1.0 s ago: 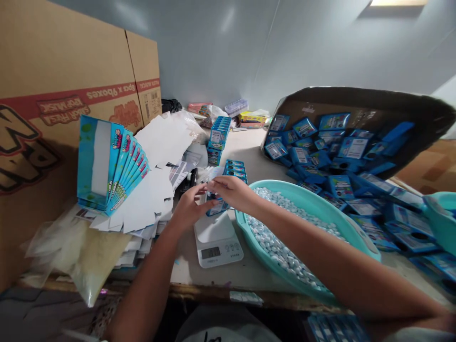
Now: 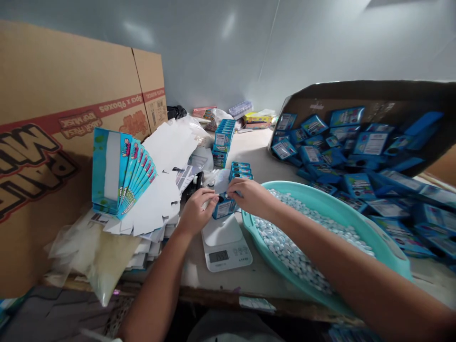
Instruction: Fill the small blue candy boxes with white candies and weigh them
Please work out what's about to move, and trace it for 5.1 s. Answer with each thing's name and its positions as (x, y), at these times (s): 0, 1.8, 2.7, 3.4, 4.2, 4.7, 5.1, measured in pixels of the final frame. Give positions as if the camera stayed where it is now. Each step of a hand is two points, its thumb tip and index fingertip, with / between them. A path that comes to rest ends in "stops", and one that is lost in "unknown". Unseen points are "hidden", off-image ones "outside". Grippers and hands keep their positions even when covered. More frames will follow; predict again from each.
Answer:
small blue candy box: (224, 207) (224, 207) (266, 188) (276, 202) (281, 195) (282, 196) (272, 200)
few white candies: hidden hidden hidden hidden hidden (303, 169) (284, 186)
left hand: (216, 195)/(220, 196) (219, 197)/(216, 190) (267, 197)/(251, 165) (287, 202)/(280, 186) (279, 200)/(275, 186) (282, 202)/(280, 188) (281, 201)/(277, 186)
right hand: (230, 192)/(228, 200) (274, 207)/(276, 207) (301, 177)/(302, 173) (292, 192)/(285, 199) unknown

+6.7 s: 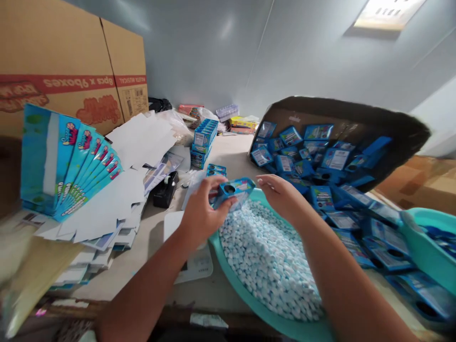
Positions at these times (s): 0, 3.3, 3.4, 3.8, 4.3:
small blue candy box: (234, 193) (191, 211) stops
left hand: (232, 198)/(223, 182) (170, 202)/(170, 193) (168, 201)/(169, 192) (170, 202)/(170, 193) (173, 202)/(173, 194)
right hand: (257, 182)/(250, 183) (244, 215)/(242, 219) (244, 214)/(242, 219) (239, 217)/(240, 220) (239, 216)/(240, 220)

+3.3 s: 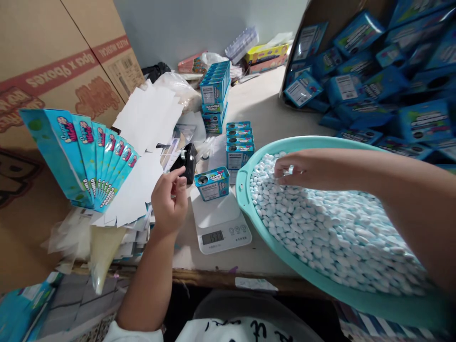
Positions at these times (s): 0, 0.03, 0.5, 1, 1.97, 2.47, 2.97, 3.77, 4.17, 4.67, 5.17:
small blue candy box: (212, 183) (212, 183) (212, 183) (212, 183) (212, 183) (212, 183) (212, 182) (241, 156) (245, 156) stops
left hand: (184, 178)/(185, 169) (182, 178)/(182, 168) (185, 178)/(184, 169) (188, 178)/(187, 169) (202, 183)/(196, 167) (203, 183)/(197, 168) (206, 185)/(198, 163) (233, 163)/(239, 149) (239, 123)/(235, 113) (243, 137)/(238, 131) (234, 164)/(237, 153)

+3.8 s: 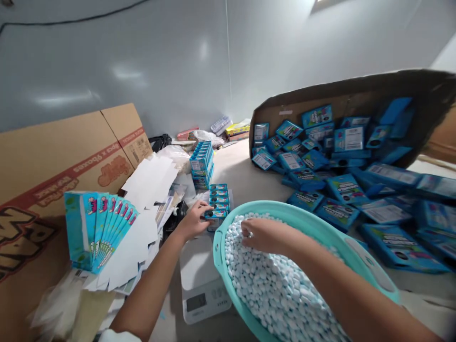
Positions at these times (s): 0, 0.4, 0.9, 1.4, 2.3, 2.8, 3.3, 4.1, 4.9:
small blue candy box: (337, 214) (337, 214) (337, 214) (337, 214) (330, 212) (293, 238) (258, 239) (257, 231) (248, 229)
left hand: (212, 222)/(215, 211) (214, 191)/(212, 182) (220, 199)/(217, 192) (212, 223)/(214, 214) unknown

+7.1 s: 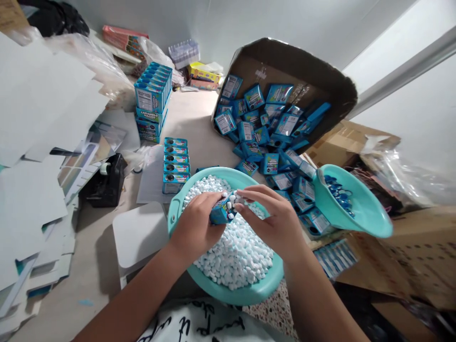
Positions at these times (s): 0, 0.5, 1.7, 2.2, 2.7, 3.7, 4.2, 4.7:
small blue candy box: (222, 211) (224, 211) (222, 201) (229, 203) (225, 203) (225, 208) stops
handful of white candies: hidden hidden hidden hidden (246, 202) (263, 185) (261, 183) (244, 192)
left hand: (218, 221)/(229, 196) (218, 222)/(227, 196) (216, 211)/(220, 193) (218, 216)/(227, 192) (215, 215)/(224, 192) (216, 222)/(227, 193) stops
right hand: (236, 206)/(232, 195) (236, 200)/(234, 198) (222, 197)/(218, 195) (222, 191)/(214, 197) (245, 179)/(237, 184) (277, 165)/(277, 171) (279, 166)/(274, 170) (285, 164)/(262, 176)

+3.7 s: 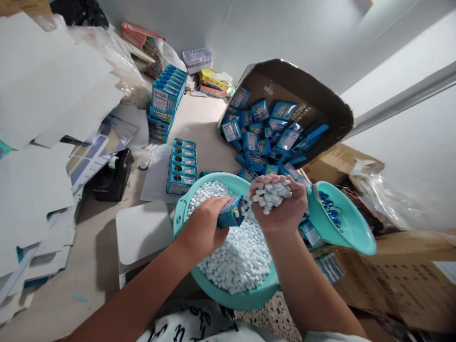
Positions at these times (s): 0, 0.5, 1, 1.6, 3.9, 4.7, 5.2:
small blue candy box: (231, 213) (230, 213) (232, 213) (232, 213) (148, 215) stops
handful of white candies: (271, 195) (270, 193) (255, 200) hidden hidden hidden hidden
left hand: (221, 225)/(233, 199) (221, 226)/(234, 199) (218, 224)/(234, 199) (221, 226)/(235, 200) (61, 303)/(105, 273) (213, 252)/(223, 248) (148, 231)/(129, 195)
right hand: (287, 177)/(286, 183) (289, 178)/(284, 182) (298, 177)/(275, 186) (244, 208)/(242, 201) unknown

